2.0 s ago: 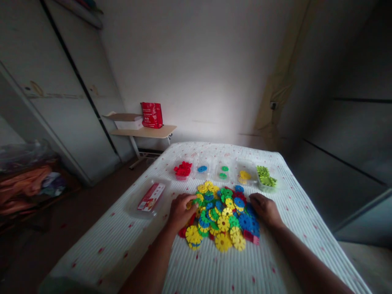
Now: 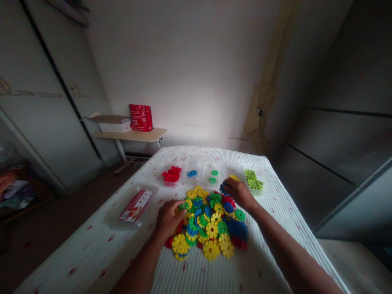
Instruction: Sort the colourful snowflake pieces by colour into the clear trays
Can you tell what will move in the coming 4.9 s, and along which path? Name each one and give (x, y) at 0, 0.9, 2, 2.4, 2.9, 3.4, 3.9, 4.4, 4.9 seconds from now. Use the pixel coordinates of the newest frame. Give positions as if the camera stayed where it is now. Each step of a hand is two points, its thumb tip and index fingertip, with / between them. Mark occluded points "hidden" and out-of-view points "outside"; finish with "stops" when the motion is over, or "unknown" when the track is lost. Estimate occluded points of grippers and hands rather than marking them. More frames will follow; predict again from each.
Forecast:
blue snowflake piece: (224, 188) (189, 181) stops
yellow snowflake piece: hidden hidden hidden (189, 203) (188, 202) (231, 180) (231, 179) (231, 179) hidden
left hand: (184, 210)/(185, 203) (183, 211)/(185, 202) (175, 208)/(179, 200) (172, 202)/(177, 197) (172, 202)/(177, 198) (174, 203)/(178, 199) (174, 203)/(178, 199) (173, 204)/(178, 199) (174, 207)/(177, 198)
right hand: (226, 187)/(223, 188) (228, 195)/(225, 196) (198, 201)/(197, 201) (187, 208)/(191, 201) (192, 203)/(193, 204) (229, 189)/(232, 194) (239, 176)/(236, 174) (245, 205)/(242, 206) (245, 205)/(243, 206)

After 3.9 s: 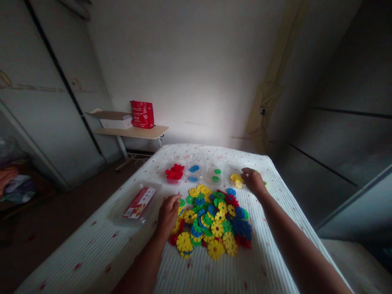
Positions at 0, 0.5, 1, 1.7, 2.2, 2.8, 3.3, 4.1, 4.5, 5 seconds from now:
green snowflake piece: (181, 203) (181, 203) (181, 203) (183, 203) (185, 204) (189, 202) (191, 200) (206, 174) (218, 178) (218, 178)
left hand: (178, 200)/(182, 197) (176, 201)/(182, 197) (178, 204)/(180, 196) (180, 206)/(183, 197) (182, 208)/(185, 197) (186, 204)/(190, 194) (188, 202)/(191, 198) (205, 177)/(203, 176) (203, 181)/(204, 178) (180, 205)/(185, 203)
right hand: (243, 174)/(240, 173) (248, 203)/(245, 205) stops

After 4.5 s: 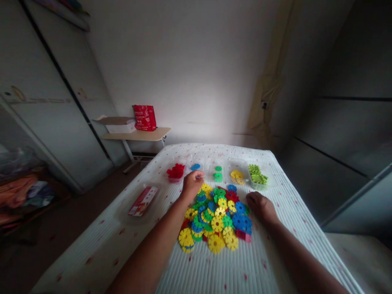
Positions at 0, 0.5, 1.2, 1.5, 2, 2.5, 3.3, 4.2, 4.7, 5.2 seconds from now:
left hand: (202, 179)/(204, 176) (181, 203)/(185, 201) (182, 203)/(185, 200) (181, 203)/(185, 201) (181, 203)/(186, 201) (181, 203)/(186, 201) (179, 199)/(183, 196) (175, 201)/(180, 198) (177, 202)/(182, 200) (181, 200)/(184, 194)
right hand: (249, 198)/(247, 201) (249, 198)/(247, 201) (249, 198)/(247, 201) (249, 198)/(247, 201) (249, 199)/(246, 201) (249, 199)/(247, 201) (250, 199)/(246, 201) (249, 199)/(247, 201) (244, 204)/(244, 202) (246, 202)/(244, 202)

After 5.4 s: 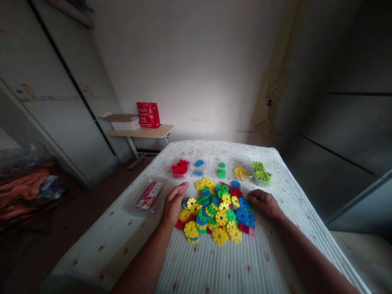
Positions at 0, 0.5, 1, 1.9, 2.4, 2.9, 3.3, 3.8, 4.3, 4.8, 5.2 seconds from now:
red plastic piece: hidden hidden (198, 220) (198, 220) (196, 220) (179, 167) hidden hidden hidden hidden hidden
left hand: (185, 192)/(187, 186) (189, 193)/(192, 189) (204, 188)/(206, 185) (187, 225)/(191, 222) (193, 224)/(197, 218) (180, 169)/(180, 166) (184, 168)/(185, 163) (188, 196)/(191, 196) stops
right hand: (249, 197)/(248, 198) (250, 196)/(248, 198) (250, 196)/(248, 198) (250, 196)/(248, 198) (250, 196)/(249, 198) (250, 196)/(248, 198) (250, 195)/(248, 198) (249, 191)/(246, 191) (230, 196)/(228, 201) (232, 194)/(227, 190) (230, 198)/(219, 192)

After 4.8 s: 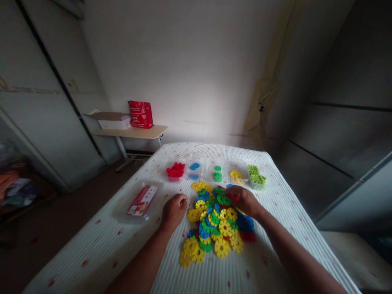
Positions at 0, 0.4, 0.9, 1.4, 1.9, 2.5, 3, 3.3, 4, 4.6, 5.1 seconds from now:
green snowflake piece: (225, 200) (223, 200) (225, 200) (226, 199) (218, 171) stops
red plastic piece: hidden hidden hidden hidden hidden (225, 203) (225, 204) (225, 203) (178, 160) hidden hidden
left hand: (184, 201)/(188, 201) (184, 201)/(188, 201) (183, 201)/(188, 201) (184, 202)/(188, 201) (183, 201)/(187, 200) (185, 200)/(189, 200) (221, 203)/(227, 204) (220, 200)/(224, 202) (174, 163)/(176, 159) (183, 201)/(188, 199) (184, 201)/(189, 200)
right hand: (230, 198)/(224, 194) (227, 202)/(216, 196) (229, 205)/(222, 198) (229, 199)/(229, 202) (223, 169)/(218, 167) (252, 195)/(248, 195) (250, 196)/(246, 195) (250, 195)/(246, 195) (249, 196)/(246, 195) (249, 195)/(245, 194) (224, 204)/(221, 201)

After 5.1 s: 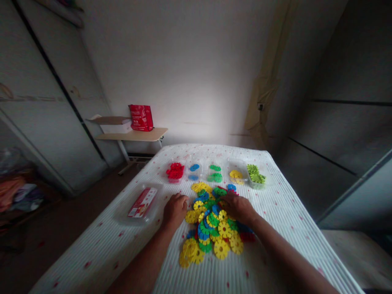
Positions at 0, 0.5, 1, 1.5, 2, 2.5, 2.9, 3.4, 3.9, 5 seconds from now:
yellow snowflake piece: (233, 216) (233, 216) (233, 212) (235, 208) (236, 175) (235, 174) hidden hidden hidden hidden
red plastic piece: hidden hidden hidden hidden (235, 198) (235, 198) (235, 198) (237, 200) (232, 194) (174, 162)
left hand: (183, 202)/(188, 201) (184, 202)/(188, 201) (184, 202)/(188, 200) (184, 202)/(188, 201) (184, 202)/(188, 201) (194, 198)/(198, 197) (231, 201)/(240, 197) (233, 199)/(238, 198) (228, 196)/(233, 190) (174, 164)/(174, 156)
right hand: (223, 204)/(220, 201) (229, 199)/(229, 200) (241, 221)/(229, 215) (237, 209)/(241, 210) (243, 174)/(240, 171) (253, 197)/(249, 197) stops

